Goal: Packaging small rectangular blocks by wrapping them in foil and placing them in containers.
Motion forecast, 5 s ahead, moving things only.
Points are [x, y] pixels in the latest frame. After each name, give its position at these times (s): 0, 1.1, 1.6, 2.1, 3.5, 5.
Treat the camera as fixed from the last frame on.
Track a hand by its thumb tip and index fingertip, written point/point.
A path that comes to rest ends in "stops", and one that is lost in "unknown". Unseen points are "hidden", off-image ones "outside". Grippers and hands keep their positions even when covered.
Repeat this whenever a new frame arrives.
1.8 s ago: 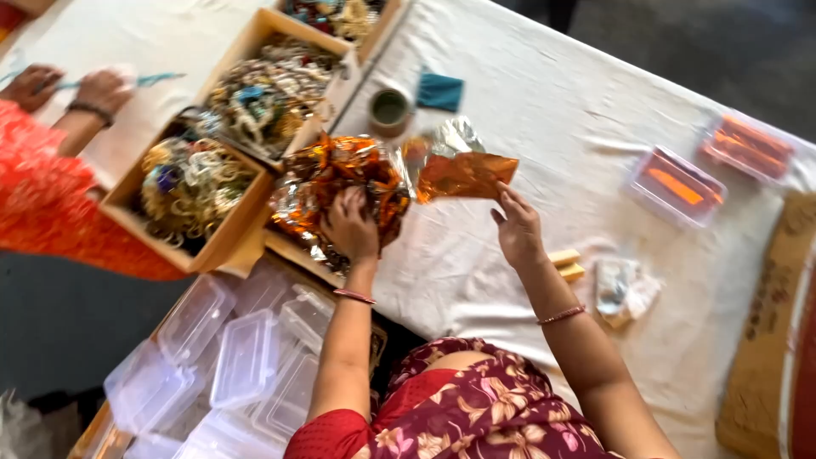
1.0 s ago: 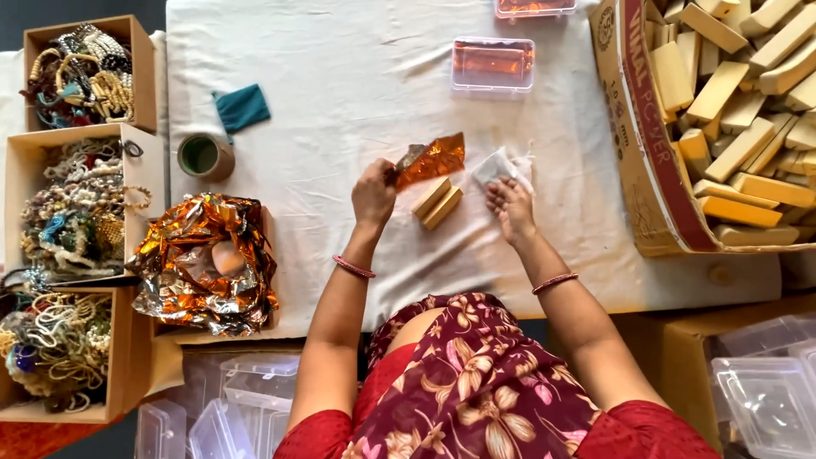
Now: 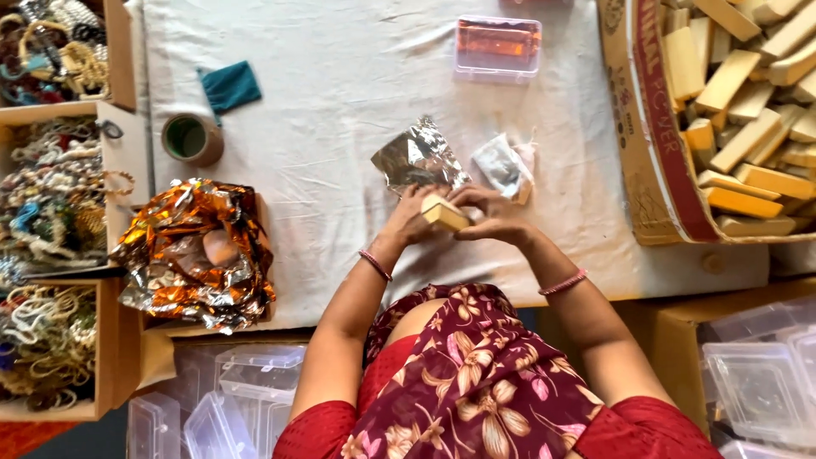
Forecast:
orange and silver foil sheet: [420, 158] [420, 158] [418, 178] [416, 178] [407, 173] [424, 170]
left hand: [441, 217]/[450, 199] [420, 235]/[426, 201] [429, 235]/[425, 211] [418, 212]/[415, 209] [423, 215]/[421, 198] [418, 206]/[421, 177]
right hand: [454, 236]/[448, 209] [441, 222]/[429, 201] [452, 225]/[455, 218] [453, 199]/[458, 194] [422, 180]/[421, 171] [442, 166]/[445, 165]

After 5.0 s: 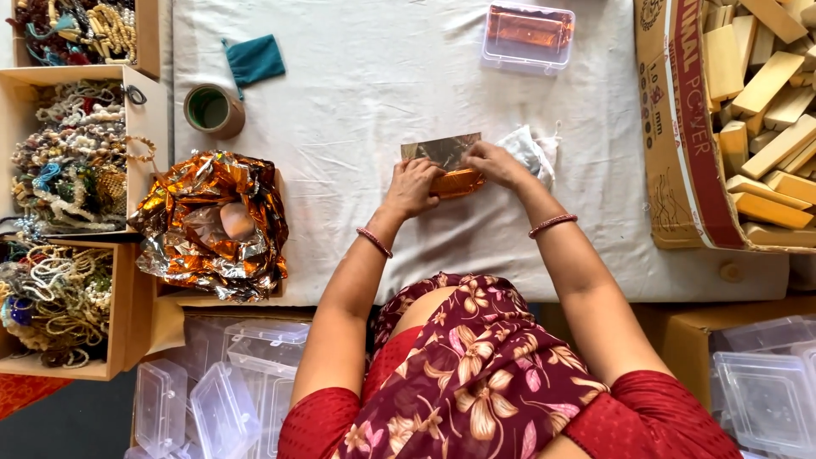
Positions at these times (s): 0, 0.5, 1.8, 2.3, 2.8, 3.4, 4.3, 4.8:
orange and silver foil sheet: [446, 166] [448, 170] [444, 173] [453, 178] [452, 188] [451, 178] [566, 138] [549, 103]
left hand: [436, 201]/[442, 172] [437, 202]/[444, 171] [444, 192]/[441, 173] [441, 191]/[446, 163] [436, 191]/[437, 176] [443, 184]/[441, 170] [492, 54]/[471, 67] [506, 51]/[488, 53]
right hand: [465, 163]/[467, 162] [486, 188]/[491, 178] [449, 192]/[442, 173] [449, 167]/[454, 161] [451, 180]/[454, 179] [462, 177]/[461, 176] [586, 153]/[590, 143] [570, 119]/[574, 109]

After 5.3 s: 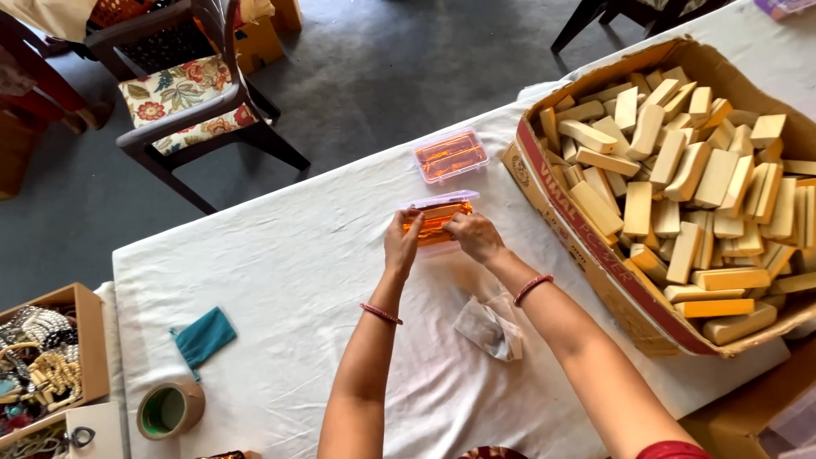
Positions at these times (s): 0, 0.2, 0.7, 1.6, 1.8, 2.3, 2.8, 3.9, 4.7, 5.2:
orange and silver foil sheet: [435, 228] [433, 226] [435, 232] [375, 183] [377, 178] [362, 206] stops
white cloth: [490, 328] [490, 328] [490, 328] [490, 328] [490, 328] [490, 328] [490, 328] [490, 328] [373, 404] [387, 387]
clear plastic lidded container: [437, 223] [437, 216] [439, 220] [374, 177] [378, 171] [365, 182] stops
left hand: [420, 214]/[418, 215] [410, 222]/[407, 218] [425, 251]/[422, 241] [402, 287]/[388, 273] [400, 286]/[387, 272] [380, 311]/[362, 291] [406, 369]/[395, 333] [386, 390]/[358, 372] [371, 372]/[382, 363] [386, 380]/[392, 375]
right hand: [454, 228]/[447, 225] [454, 225]/[447, 218] [460, 230]/[459, 224] [388, 197]/[383, 189] [392, 191]/[385, 182] [489, 267]/[484, 258] [663, 195]/[674, 149] [426, 382]/[419, 359] [396, 412]/[375, 407] [400, 403]/[378, 387]

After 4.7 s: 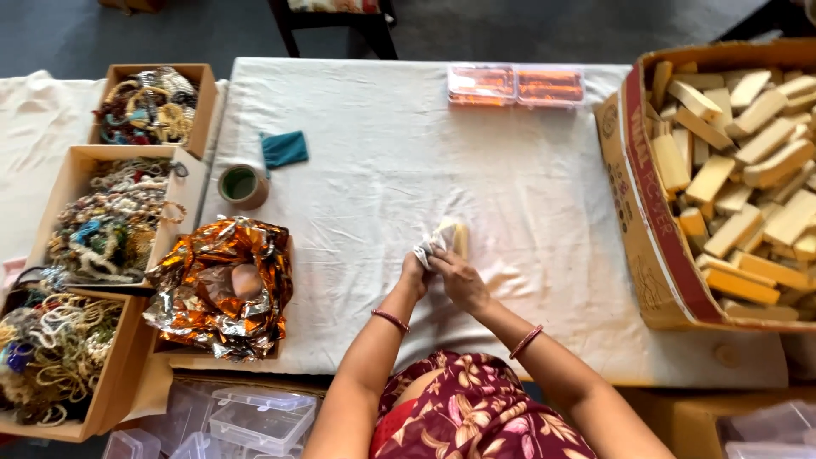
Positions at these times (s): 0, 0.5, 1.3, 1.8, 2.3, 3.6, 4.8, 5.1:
white cloth: [431, 249] [444, 247] [433, 253] [436, 249] [468, 214] [460, 235] stops
pale wooden block: hidden hidden [439, 234] [438, 249] [438, 263] stops
left hand: [424, 248]/[437, 246] [434, 261]/[440, 261] [421, 235]/[437, 224] [426, 247]/[445, 243] [403, 239]/[446, 245] stops
right hand: [445, 267]/[430, 254] [448, 266]/[436, 246] [430, 277]/[427, 256] [435, 260]/[450, 231] [471, 228]/[461, 213] [430, 267]/[440, 235] [427, 274]/[436, 236] [422, 279]/[435, 237]

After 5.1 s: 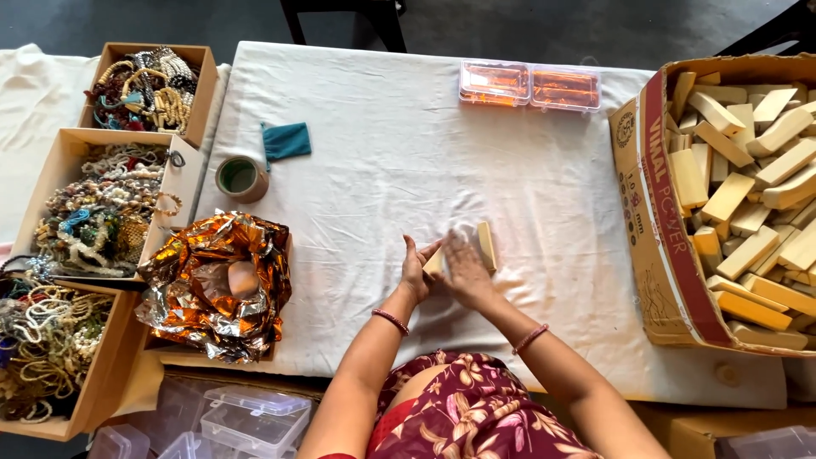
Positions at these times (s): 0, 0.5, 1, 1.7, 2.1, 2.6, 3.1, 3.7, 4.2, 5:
white cloth: [462, 237] [442, 244] [493, 235] [465, 244] [471, 244] [458, 251] [471, 252] [468, 237] [461, 251] [473, 234]
pale wooden block: [435, 261] [431, 246] [428, 230] [423, 236] stops
pale wooden block: [486, 246] [486, 246] [482, 242] [452, 262] [458, 269] [454, 270] [450, 272] [446, 270] hidden hidden
left hand: [403, 234]/[446, 241] [403, 233]/[444, 240] [448, 236]/[445, 228] [425, 240]/[457, 248] [453, 258]/[462, 257] [438, 252]/[450, 265] [449, 251]/[460, 254] [427, 244]/[453, 254] [450, 250]/[459, 257] [466, 248]/[472, 257]
right hand: [425, 280]/[438, 237] [420, 294]/[428, 249] [477, 253]/[489, 226] [460, 247]/[463, 222] [470, 250]/[466, 235] [466, 261]/[457, 245] [467, 264]/[457, 245] [461, 262]/[448, 247] [460, 259]/[452, 244] [484, 233]/[484, 219]

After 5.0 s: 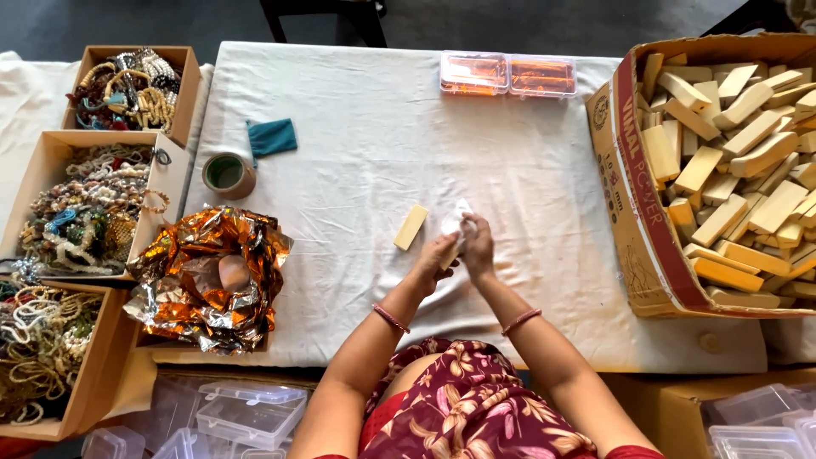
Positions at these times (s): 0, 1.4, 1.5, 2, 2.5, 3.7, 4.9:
white cloth: [459, 221] [467, 225] [443, 247] [459, 226] [463, 235] [463, 214] [456, 225]
pale wooden block: [409, 227] [409, 227] [409, 227] [409, 227] [409, 227] [448, 259] hidden
pale wooden block: hidden [450, 250] [450, 251] [449, 258] hidden [461, 274] hidden
left hand: [453, 236]/[459, 245] [437, 227]/[453, 227] [427, 222]/[442, 231] [449, 232]/[462, 245] [459, 245]/[458, 233] [456, 231]/[466, 231] [453, 246]/[451, 228]
right hand: [469, 219]/[469, 206] [471, 228]/[467, 221] [453, 246]/[454, 227] [472, 220]/[475, 201] [471, 225]/[469, 221] [472, 215]/[468, 201] [465, 225]/[465, 214]

